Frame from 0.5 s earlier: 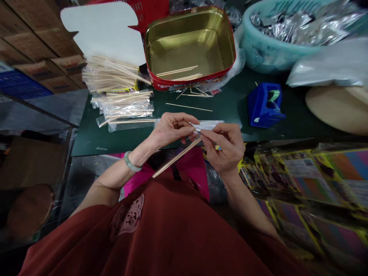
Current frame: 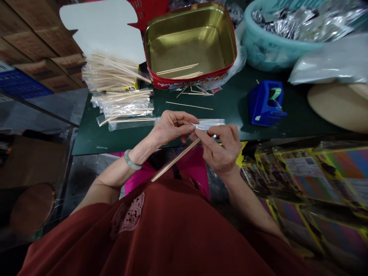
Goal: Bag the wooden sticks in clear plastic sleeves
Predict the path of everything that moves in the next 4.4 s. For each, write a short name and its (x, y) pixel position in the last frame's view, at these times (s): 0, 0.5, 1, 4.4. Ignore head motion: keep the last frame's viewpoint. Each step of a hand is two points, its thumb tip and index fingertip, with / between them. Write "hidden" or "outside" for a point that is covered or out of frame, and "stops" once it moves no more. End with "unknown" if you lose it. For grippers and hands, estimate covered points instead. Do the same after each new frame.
wooden sticks in clear sleeve: (176, 159) (173, 160) (172, 155) (123, 106)
left hand: (202, 127)/(199, 125) (198, 122)/(196, 121) (193, 130)/(191, 118) (107, 94)/(102, 96)
right hand: (204, 133)/(193, 131) (199, 135)/(190, 126) (207, 132)/(196, 125) (219, 124)/(216, 126)

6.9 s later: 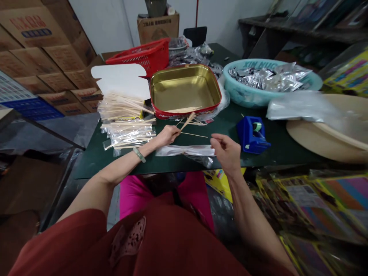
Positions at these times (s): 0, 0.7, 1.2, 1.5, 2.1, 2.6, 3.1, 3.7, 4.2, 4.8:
small bunch of wooden sticks: (183, 126) (255, 136) (245, 136) (245, 135) (252, 138) (227, 140) (285, 141) (241, 136) (219, 141) (185, 168)
clear plastic sleeve: hidden (187, 149) (188, 150) (188, 149) (191, 146) (191, 149) (229, 143) (194, 160) (179, 172) (185, 168)
left hand: (178, 134)/(178, 139) (196, 149)/(200, 153) (202, 151)/(209, 152) (204, 150)/(203, 152) (202, 144)/(200, 148) (200, 147)/(203, 141) (191, 151)/(192, 142) (210, 159)/(207, 159) (204, 162)/(200, 162) (210, 152)/(202, 154)
right hand: (210, 138)/(210, 135) (249, 132)/(241, 137) (233, 138)/(231, 144) (232, 138)/(229, 141) (233, 136)/(232, 140) (213, 140)/(210, 143) (266, 135)/(268, 139) (223, 139)/(223, 140) (232, 121)/(237, 107) (205, 142)/(213, 127)

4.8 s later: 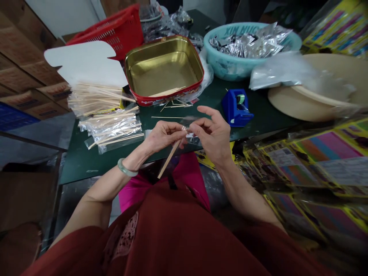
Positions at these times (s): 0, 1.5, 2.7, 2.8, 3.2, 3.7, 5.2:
small bunch of wooden sticks: (171, 154) (181, 145) (179, 165) (179, 165) (180, 162) (176, 158) hidden
clear plastic sleeve: (171, 154) (180, 145) (178, 163) (178, 163) (179, 162) (176, 159) hidden
left hand: (192, 133)/(187, 137) (187, 116)/(186, 122) (185, 137)/(193, 128) (185, 137)/(193, 130) (185, 137)/(188, 140) (191, 141)/(187, 138) unknown

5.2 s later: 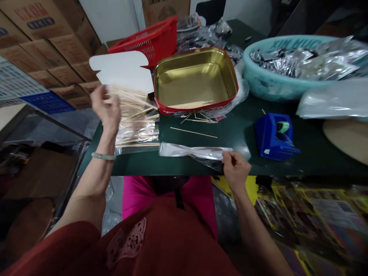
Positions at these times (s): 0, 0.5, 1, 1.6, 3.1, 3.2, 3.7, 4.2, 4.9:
small bunch of wooden sticks: hidden (188, 104) (176, 67) (198, 126) hidden (271, 142) (272, 142) (307, 147) (302, 154)
right hand: (224, 151)/(223, 158) (223, 152)/(219, 159) (224, 152)/(222, 153) (226, 146)/(233, 137) unknown

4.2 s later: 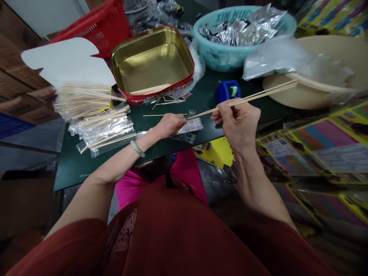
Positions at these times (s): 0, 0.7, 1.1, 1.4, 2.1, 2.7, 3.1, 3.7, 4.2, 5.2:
small bunch of wooden sticks: (241, 100) (238, 106) (232, 109) (230, 109) (207, 120) (302, 95) (228, 106) (158, 159) (158, 155) (155, 158)
clear plastic sleeve: (170, 128) (169, 131) (170, 131) (170, 131) (174, 132) (226, 112) (186, 135) (157, 161) (158, 158) (156, 161)
left hand: (182, 124)/(180, 129) (180, 126)/(181, 130) (180, 127)/(180, 132) (180, 128)/(181, 132) (185, 128)/(185, 120) (176, 133)/(177, 124) (187, 139)/(189, 134) (180, 139)/(178, 136) (178, 134)/(178, 136) (183, 146)/(178, 147)
right hand: (216, 102)/(215, 111) (215, 108)/(212, 116) (212, 111)/(210, 118) (209, 112)/(207, 118) (193, 121)/(190, 125) (272, 92)/(274, 99) (200, 117)/(203, 120) (176, 129)/(171, 118) (189, 128)/(177, 122) (195, 121)/(193, 127)

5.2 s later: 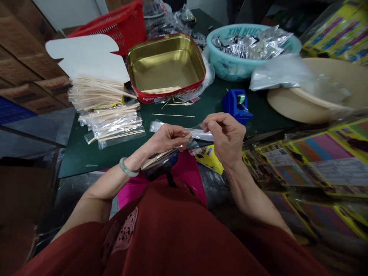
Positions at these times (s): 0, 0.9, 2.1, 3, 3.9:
small bunch of wooden sticks: (166, 153) (174, 155) (177, 138) (181, 162) (179, 166)
clear plastic sleeve: (167, 156) (174, 155) (177, 136) (180, 159) (179, 164)
left hand: (195, 143)/(189, 144) (189, 126)/(191, 128) (185, 110)/(181, 117) (188, 130)/(188, 129) (183, 128)/(186, 137)
right hand: (209, 120)/(206, 126) (198, 126)/(201, 123) (223, 146)/(222, 144) (192, 134)/(191, 131) (196, 133)/(192, 135)

